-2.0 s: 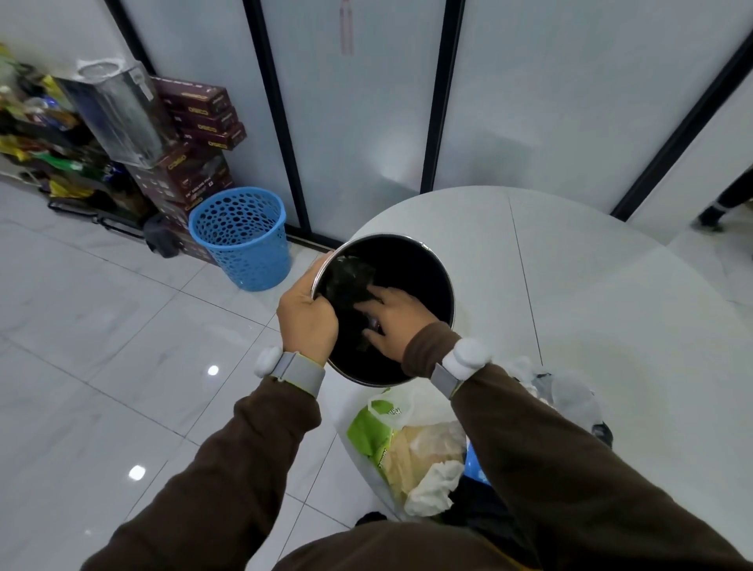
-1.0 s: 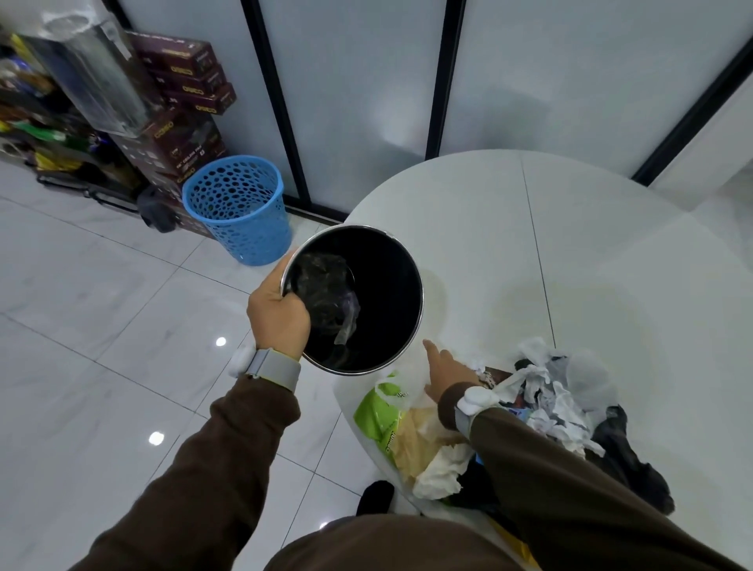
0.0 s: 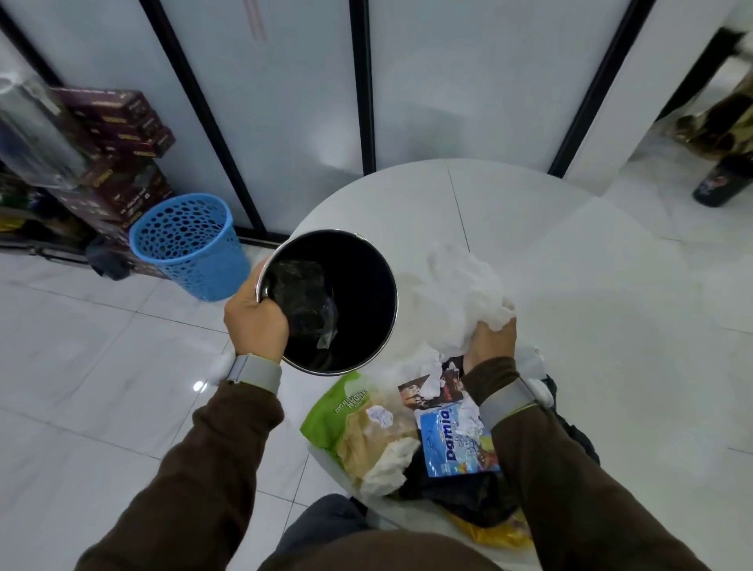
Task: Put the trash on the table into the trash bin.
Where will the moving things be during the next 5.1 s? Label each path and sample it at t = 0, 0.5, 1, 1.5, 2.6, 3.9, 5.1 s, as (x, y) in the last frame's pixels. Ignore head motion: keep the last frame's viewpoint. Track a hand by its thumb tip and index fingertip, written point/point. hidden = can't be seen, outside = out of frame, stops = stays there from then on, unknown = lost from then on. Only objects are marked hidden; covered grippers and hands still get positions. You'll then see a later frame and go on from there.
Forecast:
black trash bin with silver rim: (327, 303) (341, 283) (332, 274) (347, 271) (378, 280) (374, 286) (375, 286)
white plastic bag: (465, 294) (396, 275) (332, 271) (354, 272) (364, 298) stops
crumpled white paper scrap: hidden hidden hidden hidden (483, 381) (397, 273) (354, 283)
left hand: (268, 300)/(276, 259) (281, 270)/(295, 233) (275, 264)/(289, 222) (293, 260)/(305, 220) (328, 265)/(345, 228) (323, 268)/(337, 232) (325, 273)/(344, 235)
right hand: (477, 306)/(480, 297) (432, 252)/(438, 256) (308, 303)/(326, 282) (332, 303)/(335, 297) (464, 387)/(481, 370) (382, 277)/(383, 254) (454, 417)/(462, 398)

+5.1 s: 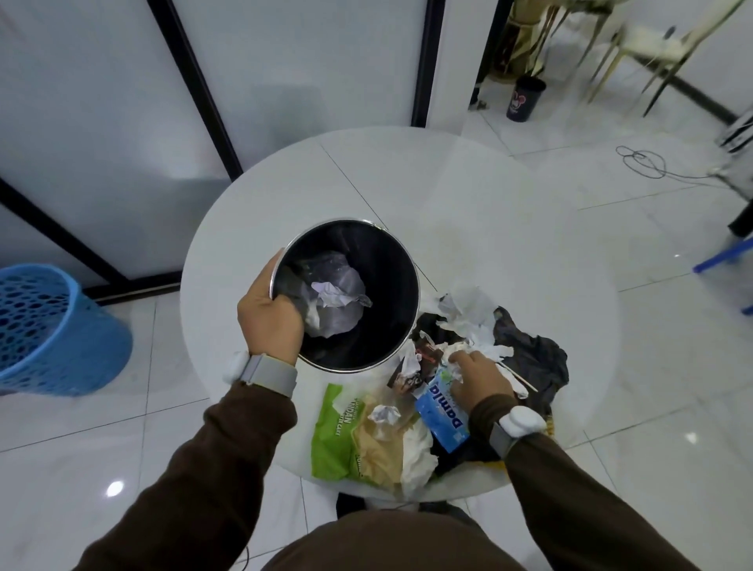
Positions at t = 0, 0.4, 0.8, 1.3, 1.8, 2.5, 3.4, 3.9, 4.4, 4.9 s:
black trash bin with silver rim: (345, 294) (329, 299) (314, 305) (308, 308) (306, 311) (304, 301) (310, 296) (309, 301) (314, 306) (318, 310)
small white paper ball: (385, 414) (385, 414) (377, 415) (389, 356) (409, 258) (289, 280) (289, 280) (289, 280) (289, 280) hidden
brown snack wrapper: (412, 369) (412, 369) (412, 369) (412, 369) (412, 369) (412, 369) (404, 372) (393, 351) (396, 308) (320, 325)
left hand: (283, 304)/(288, 254) (266, 306)/(269, 256) (247, 314)/(250, 265) (239, 317)/(244, 267) (239, 316)/(241, 268) (236, 309)/(240, 260) (249, 305)/(254, 258) (245, 306)/(252, 261) (251, 309)/(256, 263) (254, 312)/(258, 267)
right hand: (456, 380)/(452, 360) (420, 378)/(418, 370) (384, 412)/(376, 395) (375, 388)/(378, 381) (393, 254)/(396, 258) (383, 271)/(379, 259) (408, 384)/(399, 356) (397, 367)/(392, 337) (386, 306)/(389, 283) (325, 335)/(309, 287)

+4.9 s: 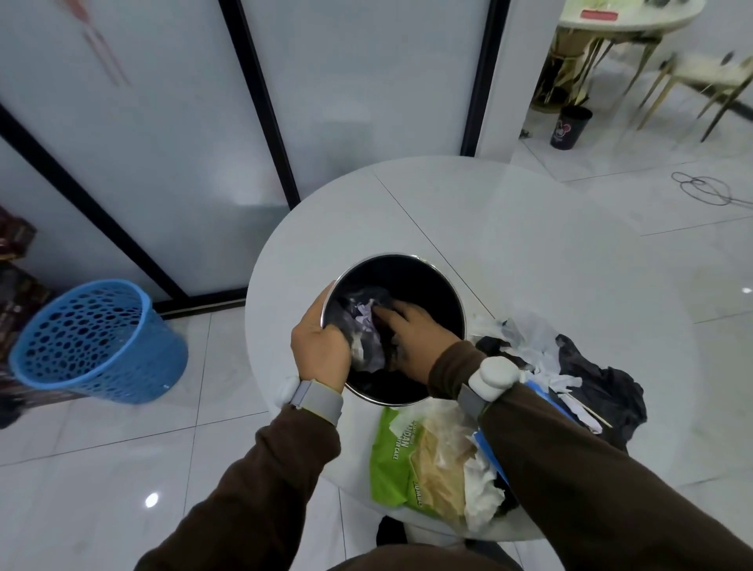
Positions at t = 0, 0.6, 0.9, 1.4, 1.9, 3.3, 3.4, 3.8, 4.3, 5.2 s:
black trash bin with silver rim: (393, 328) (412, 323) (415, 328) (414, 329) (415, 327) (422, 349) (421, 349) (420, 324) (418, 304) (414, 319)
brown snack wrapper: (391, 344) (418, 334) (418, 334) (418, 334) (418, 334) hidden hidden hidden hidden hidden
blue Damla candy bag: (492, 453) (492, 453) (522, 435) (518, 420) (507, 327) (395, 322) (391, 322) (385, 319) stops
translucent white plastic sheet: (532, 340) (532, 340) (532, 340) (532, 340) (532, 340) (532, 340) (532, 340) (532, 340) (532, 340) (542, 297)
left hand: (333, 328)/(339, 286) (353, 324)/(362, 281) (358, 331)/(367, 287) (356, 332)/(367, 288) (358, 328)/(367, 282) (350, 336)/(362, 295) (350, 339)/(363, 296) (357, 326)/(366, 280) (365, 312)/(371, 268) (357, 321)/(362, 280)
right hand: (395, 354)/(380, 306) (537, 394)/(545, 368) (542, 481)/(528, 415) (534, 446)/(512, 423) (544, 335)/(524, 307) unknown

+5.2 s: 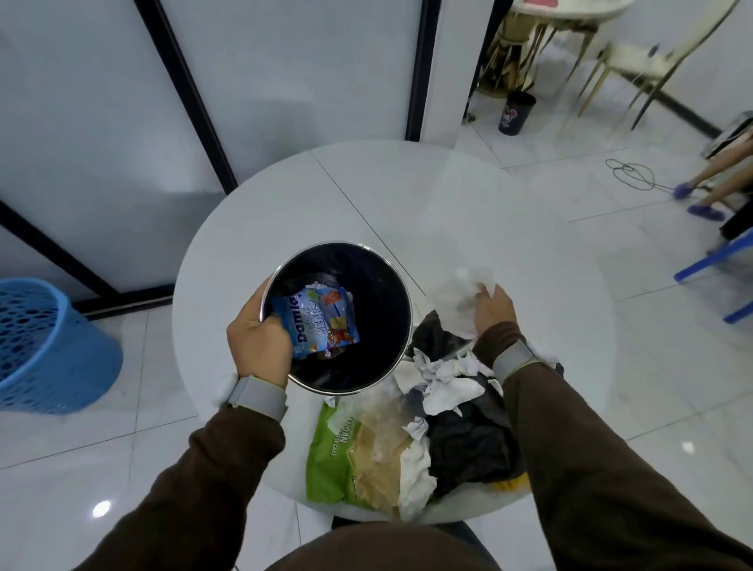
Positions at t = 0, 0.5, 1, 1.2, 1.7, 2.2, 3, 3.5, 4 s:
black trash bin with silver rim: (337, 318) (330, 337) (330, 345) (330, 345) (332, 335) (353, 318) (353, 319) (350, 327) (336, 336)
translucent white plastic sheet: (468, 288) (348, 297) (328, 317) (320, 325) (304, 341) (296, 356) stops
white paper with clear wrapper strip: (459, 365) (459, 365) (459, 365) (459, 365) (459, 365) (462, 360) (453, 359) (452, 313) (315, 332)
left hand: (274, 323)/(278, 279) (262, 340)/(267, 291) (258, 345)/(262, 300) (259, 346)/(260, 301) (267, 341)/(269, 293) (292, 321)/(295, 280) (292, 328)/(297, 280) (288, 329)/(294, 283) (270, 337)/(273, 293)
right hand: (479, 285)/(475, 287) (369, 267)/(385, 255) unknown

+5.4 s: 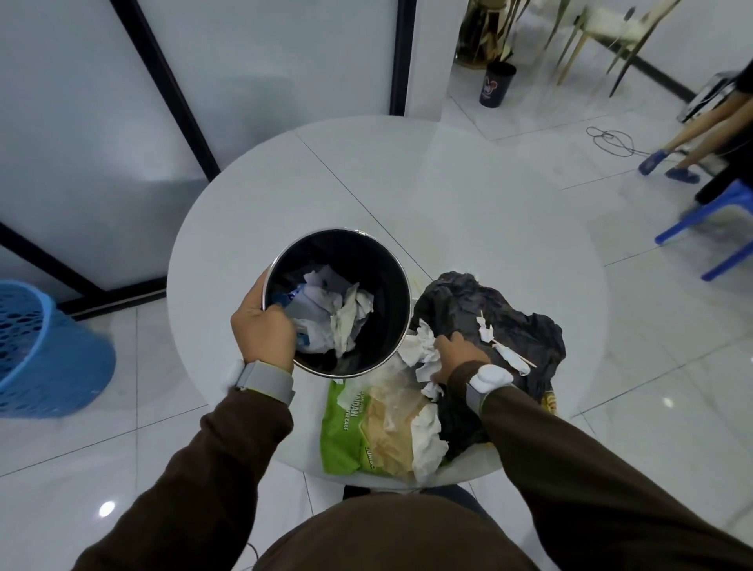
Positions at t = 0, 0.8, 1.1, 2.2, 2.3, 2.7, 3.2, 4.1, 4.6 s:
black trash bin with silver rim: (338, 303) (336, 308) (346, 316) (332, 314) (337, 311) (341, 316) (340, 320) (336, 323) (306, 326)
torn white paper piece: (433, 365) (429, 285) (342, 283) (335, 329) stops
small crumpled white tissue: (415, 346) (415, 346) (415, 346) (415, 346) (417, 338) (419, 340) (454, 298) (339, 322) (314, 333)
left hand: (274, 313)/(276, 270) (274, 316)/(276, 274) (281, 322)/(284, 279) (272, 337)/(266, 292) (278, 333)/(272, 290) (281, 344)/(276, 295) (280, 340)/(275, 295) (273, 348)/(265, 303) (244, 359)/(235, 314)
right hand: (432, 378)/(441, 348) (428, 292)/(438, 285) (354, 298)/(346, 267) (401, 353)/(424, 320) (400, 352)/(428, 321) (421, 351)/(421, 339) (441, 312)/(453, 309) (349, 326)/(333, 301) (400, 311)/(405, 292)

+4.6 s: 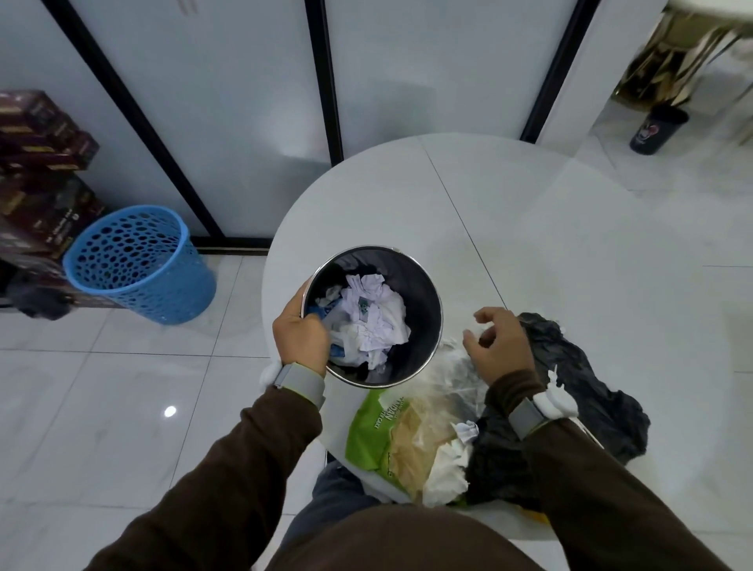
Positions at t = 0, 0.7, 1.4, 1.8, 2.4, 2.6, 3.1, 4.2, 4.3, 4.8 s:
black trash bin with silver rim: (372, 317) (351, 316) (369, 318) (379, 322) (373, 317) (366, 315) (380, 329) (377, 337) (377, 337) (371, 335)
clear plastic bag: (448, 379) (427, 367) (454, 293) (356, 316) (347, 314) (364, 335) stops
large crumpled white napkin: (447, 472) (447, 472) (447, 472) (447, 472) (447, 472) (447, 472) (447, 472) (446, 426) (451, 417) (472, 396)
left hand: (311, 326)/(317, 284) (293, 327)/(297, 286) (310, 326)/(314, 283) (317, 330)/(323, 285) (311, 321)/(312, 279) (309, 326)/(314, 281) (325, 341)/(330, 295) (320, 348)/(326, 301) (319, 346)/(326, 301) (313, 344)/(318, 300)
right hand: (465, 334)/(477, 317) (449, 375)/(446, 354) (487, 313)/(472, 273) (341, 346)/(356, 291) (349, 341)/(341, 307) (393, 317)/(386, 305) (441, 487)/(436, 423) (447, 443)/(447, 422) (446, 432)/(453, 411) (465, 396)/(475, 392)

